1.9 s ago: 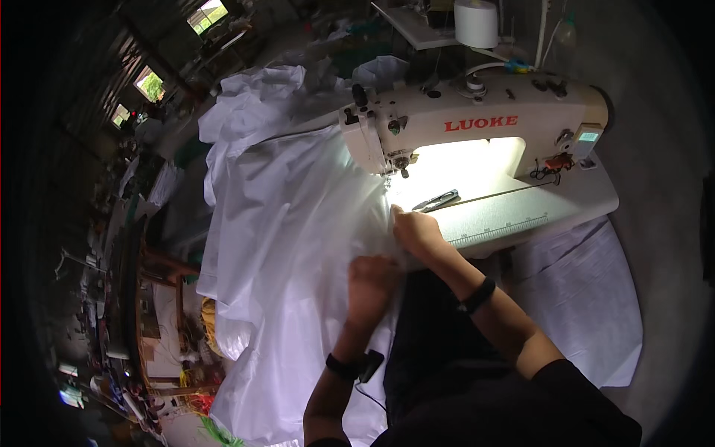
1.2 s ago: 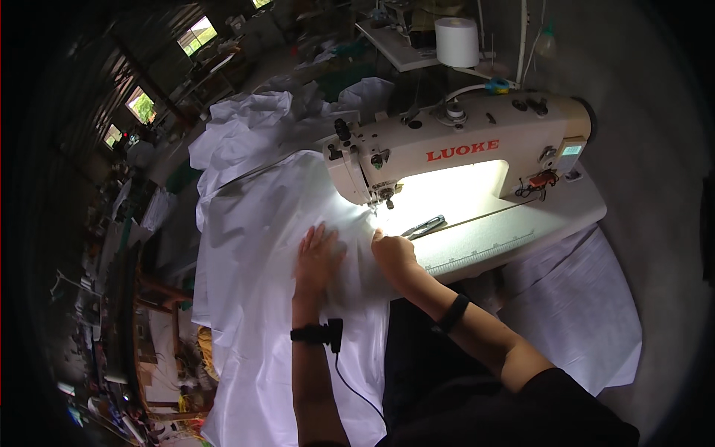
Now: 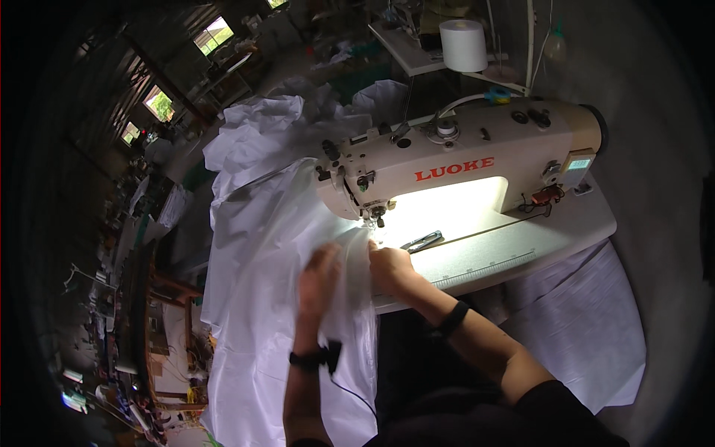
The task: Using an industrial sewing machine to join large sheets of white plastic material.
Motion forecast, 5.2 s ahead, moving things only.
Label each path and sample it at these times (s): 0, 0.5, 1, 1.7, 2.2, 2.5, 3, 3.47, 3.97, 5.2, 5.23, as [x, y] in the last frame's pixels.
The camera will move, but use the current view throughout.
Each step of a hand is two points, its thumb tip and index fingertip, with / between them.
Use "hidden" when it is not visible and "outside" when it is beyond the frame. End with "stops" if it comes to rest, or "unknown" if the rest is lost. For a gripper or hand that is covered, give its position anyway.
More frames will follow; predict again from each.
large white plastic sheet: [279, 291] [283, 302] [284, 298] [266, 319] [259, 315] [244, 314] [263, 321] [290, 302] [291, 308] [285, 316] [285, 318]
left hand: [340, 266]/[336, 251] [389, 353]/[380, 338] [369, 344]/[352, 333] [278, 371]/[267, 362] [233, 353]/[221, 344] [213, 322]/[203, 312] [188, 269]/[183, 261] [363, 345]/[367, 325] [315, 329]/[319, 316] [384, 354]/[392, 340] [380, 352]/[387, 338]
right hand: [378, 261]/[376, 237] [419, 254]/[423, 256] [417, 255]/[421, 257] [362, 328]/[366, 315] [365, 404]/[363, 397] [276, 339]/[276, 335] [425, 396]/[425, 398] [417, 339]/[421, 312] [417, 365]/[420, 372] [383, 324]/[403, 308] [386, 333]/[406, 319]

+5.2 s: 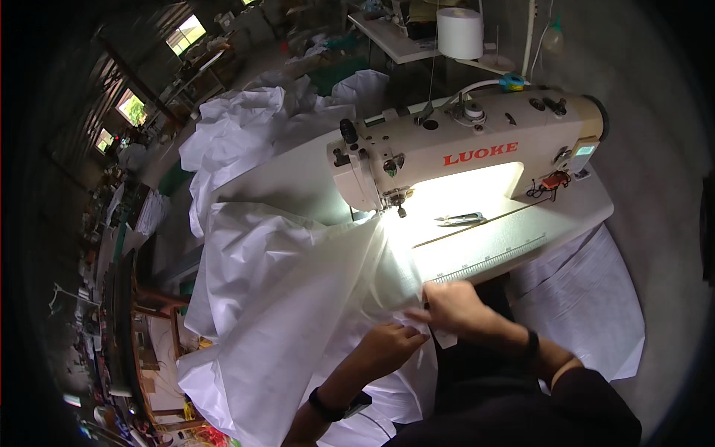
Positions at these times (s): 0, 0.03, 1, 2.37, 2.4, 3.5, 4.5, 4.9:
large white plastic sheet: [302, 313] [301, 315] [283, 348] [281, 337] [278, 337] [292, 341] [312, 338] [313, 323]
left hand: [412, 345]/[420, 329] [408, 343]/[416, 327] outside [270, 367]/[251, 360] [291, 375]/[266, 366] [319, 358]/[310, 344] [406, 373]/[407, 363] [433, 370]/[430, 368]
right hand: [409, 313]/[427, 295] [412, 322]/[430, 306] [339, 312]/[315, 290] [447, 370]/[442, 362] [446, 360]/[441, 350] [428, 345]/[431, 320] [426, 319]/[396, 325] [421, 317]/[424, 329]

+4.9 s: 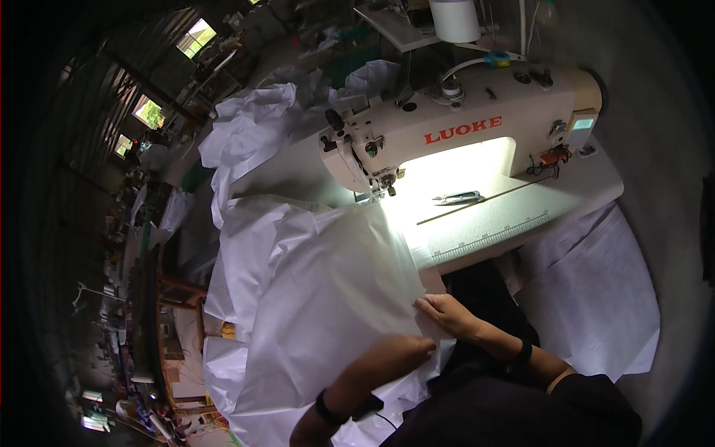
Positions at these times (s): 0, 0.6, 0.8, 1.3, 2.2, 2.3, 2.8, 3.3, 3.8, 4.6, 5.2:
large white plastic sheet: [313, 307] [302, 300] [306, 299] [307, 300] [307, 298] [305, 297] [305, 298] [303, 294] [308, 294] [308, 297] [325, 325]
left hand: [427, 354]/[424, 352] [384, 235]/[380, 228] [388, 233]/[386, 222] [390, 233]/[392, 218] [390, 231]/[390, 211] [391, 230]/[388, 210] [389, 232]/[389, 213] [390, 238]/[390, 218] [386, 238]/[389, 216] [372, 231]/[381, 218] [383, 368]/[381, 359]
right hand: [417, 302]/[422, 314] [425, 254]/[433, 255] [398, 202]/[409, 195] [405, 198]/[412, 198] [409, 237]/[408, 218] [407, 237]/[402, 220] [404, 221]/[408, 217] [404, 215]/[408, 213] [400, 216]/[390, 202] [400, 238]/[397, 216] [444, 355]/[445, 341]

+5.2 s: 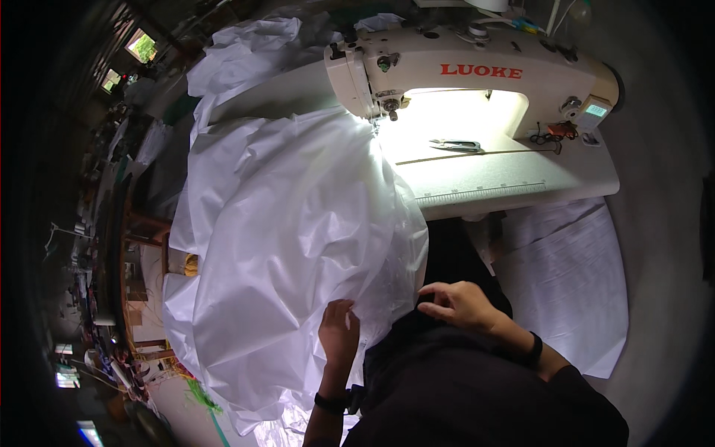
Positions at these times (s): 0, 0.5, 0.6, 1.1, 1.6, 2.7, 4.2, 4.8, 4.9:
large white plastic sheet: [296, 257] [283, 267] [284, 264] [283, 263] [285, 264] [283, 247] [292, 238] [280, 251] [287, 247]
left hand: [352, 315]/[351, 305] [335, 352]/[333, 343] [358, 353]/[357, 341] [330, 338]/[331, 334] [356, 343]/[363, 337] [399, 337]/[397, 339] [370, 306]/[356, 292] [364, 320]/[358, 298] [385, 333]/[376, 296]
right hand: [422, 309]/[425, 293] [380, 350]/[386, 344] [378, 373]/[383, 364] [410, 332]/[418, 321] [399, 343]/[389, 328] [387, 263]/[377, 259] [427, 291]/[431, 255] [449, 287]/[445, 275] [402, 304]/[395, 299]

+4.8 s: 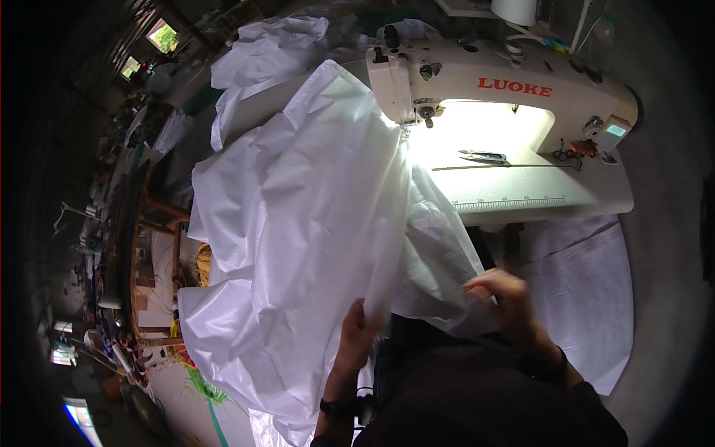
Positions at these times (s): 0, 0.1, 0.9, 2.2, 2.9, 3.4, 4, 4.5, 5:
large white plastic sheet: [307, 246] [316, 242] [316, 246] [320, 243] [319, 229] [309, 215] [302, 223] [295, 209] [291, 219]
left hand: [385, 320]/[380, 299] [407, 335]/[400, 298] [353, 303]/[345, 294] [429, 319]/[426, 312] [434, 299]/[433, 301] [421, 302]/[425, 302] [437, 263]/[433, 262] [326, 204]/[306, 174] [402, 229]/[389, 202]
right hand: [472, 294]/[469, 283] [426, 308]/[419, 302] [424, 317]/[419, 299] [476, 310]/[491, 287] [410, 310]/[404, 302] [428, 208]/[427, 187] [428, 203]/[428, 186] [421, 221]/[420, 196] [425, 177]/[425, 169]

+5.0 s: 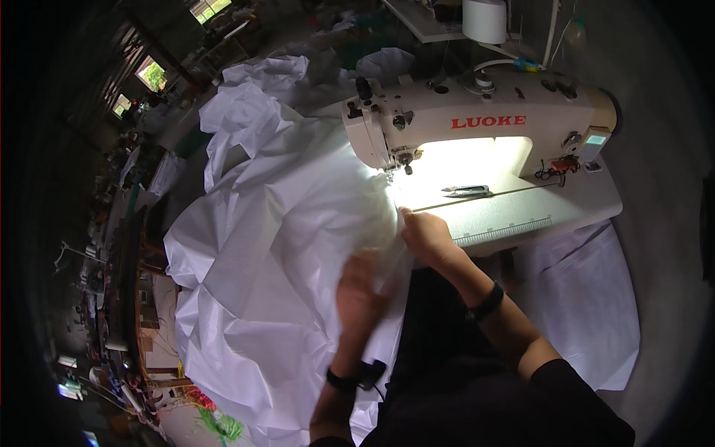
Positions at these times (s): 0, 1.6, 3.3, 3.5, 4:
large white plastic sheet: [285, 274] [283, 258] [282, 256] [281, 253] [255, 278]
left hand: [389, 274]/[374, 251] [348, 222]/[333, 199] [363, 241]/[353, 221] [392, 279]/[395, 266] [354, 352]/[359, 346]
right hand: [406, 221]/[405, 212] [392, 222]/[391, 206] [397, 223]/[396, 214] [398, 221]/[398, 212] [384, 277]/[388, 281]

